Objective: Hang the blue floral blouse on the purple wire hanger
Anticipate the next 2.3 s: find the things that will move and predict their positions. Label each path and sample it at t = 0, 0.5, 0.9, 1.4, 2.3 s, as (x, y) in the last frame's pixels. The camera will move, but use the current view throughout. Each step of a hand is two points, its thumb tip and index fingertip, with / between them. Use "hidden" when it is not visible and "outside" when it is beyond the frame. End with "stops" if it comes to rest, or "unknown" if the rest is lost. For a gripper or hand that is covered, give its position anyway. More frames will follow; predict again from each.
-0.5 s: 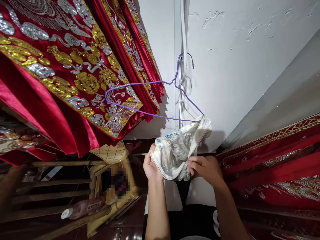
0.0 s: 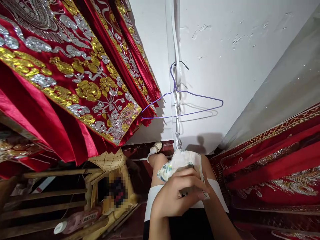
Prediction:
blue floral blouse: (182, 165) (187, 168) (189, 145) (183, 140) (172, 147)
purple wire hanger: (180, 102) (180, 102) (180, 102) (180, 102) (186, 103)
left hand: (209, 197)/(213, 198) (166, 143)/(179, 135) (162, 152)/(158, 156) (155, 139)/(155, 143) (142, 102)/(148, 110)

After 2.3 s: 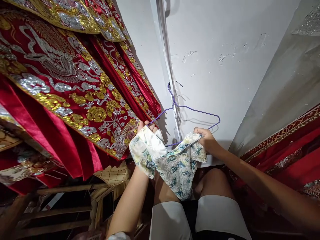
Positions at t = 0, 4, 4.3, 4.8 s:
blue floral blouse: (171, 160) (171, 145) stops
purple wire hanger: (181, 117) (175, 112) stops
right hand: (195, 140)/(198, 140) (181, 168)/(182, 169) (185, 169)/(185, 171) (186, 171)/(185, 172)

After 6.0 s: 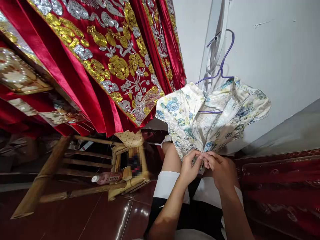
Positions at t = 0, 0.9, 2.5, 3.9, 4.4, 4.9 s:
blue floral blouse: (207, 120) (204, 128) (217, 125) (223, 167) (218, 159) (213, 152)
left hand: (202, 156)/(204, 160) (205, 164)/(204, 170) (157, 98)/(159, 104) (256, 194)/(261, 200) (197, 134)/(209, 136) (193, 156)/(183, 152)
right hand: (201, 154)/(203, 160) (235, 93)/(226, 99) (205, 144)/(205, 152) unknown

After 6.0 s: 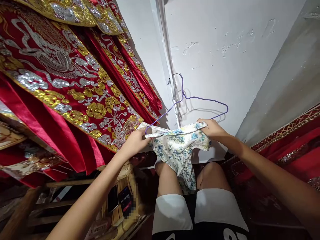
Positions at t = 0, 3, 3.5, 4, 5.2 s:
blue floral blouse: (178, 148) (148, 169) (174, 150) (171, 148) (179, 137)
purple wire hanger: (186, 110) hidden hidden (175, 107) (175, 107)
right hand: (200, 129)/(199, 130) (171, 201)/(160, 170) (193, 172)/(187, 178) (190, 160)/(194, 173) (188, 165)/(191, 176)

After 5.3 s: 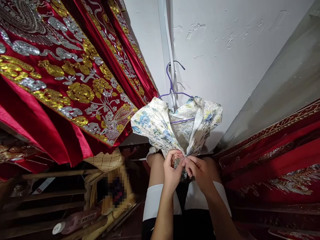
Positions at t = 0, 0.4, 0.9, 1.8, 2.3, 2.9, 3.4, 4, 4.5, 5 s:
blue floral blouse: (176, 130) (176, 129) (176, 126) (177, 132) (181, 135) (181, 138) (190, 165) (193, 169) (174, 147) (178, 142)
left hand: (186, 158)/(180, 154) (181, 157)/(176, 155) (180, 155)/(177, 152) (182, 146)/(185, 146) (167, 111)/(170, 114) (144, 148)/(145, 147) (204, 169)/(206, 176) (181, 153)/(186, 146) (152, 149)/(152, 151) (150, 128)/(151, 127)
right hand: (184, 159)/(185, 169) (183, 159)/(183, 168) (177, 157)/(175, 165) (184, 115)/(181, 122) (183, 121)/(182, 127) (195, 154)/(196, 164) (200, 153)/(199, 164) (187, 163)/(186, 162) (187, 120)/(181, 117) (197, 129)/(201, 129)

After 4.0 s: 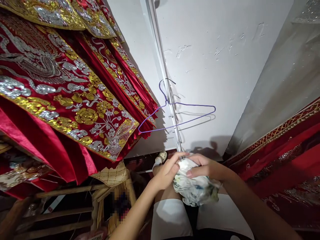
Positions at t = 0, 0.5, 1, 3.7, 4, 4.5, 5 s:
blue floral blouse: (195, 181) (176, 157) (178, 152) (172, 141) (166, 140) (165, 143) (169, 143)
purple wire hanger: (174, 113) (174, 113) (174, 113) (182, 102) (169, 104) (171, 106) (171, 106)
left hand: (181, 164)/(187, 156) (155, 160)/(154, 162) (150, 140)/(152, 139) (142, 143)/(159, 142) (157, 151)/(155, 145) unknown
right hand: (187, 175)/(187, 173) (187, 128)/(182, 126) (198, 137)/(202, 137) (202, 128)/(205, 105) (189, 131)/(186, 115) (177, 171)/(178, 174) (184, 168)/(185, 174)

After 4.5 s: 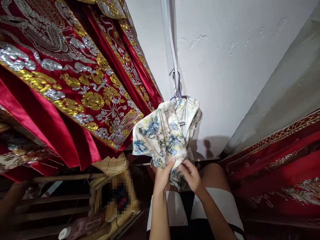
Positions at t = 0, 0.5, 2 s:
blue floral blouse: (167, 137) (171, 137) (177, 131)
right hand: (179, 165)/(178, 168) (186, 162)/(186, 168) (186, 163)/(187, 171)

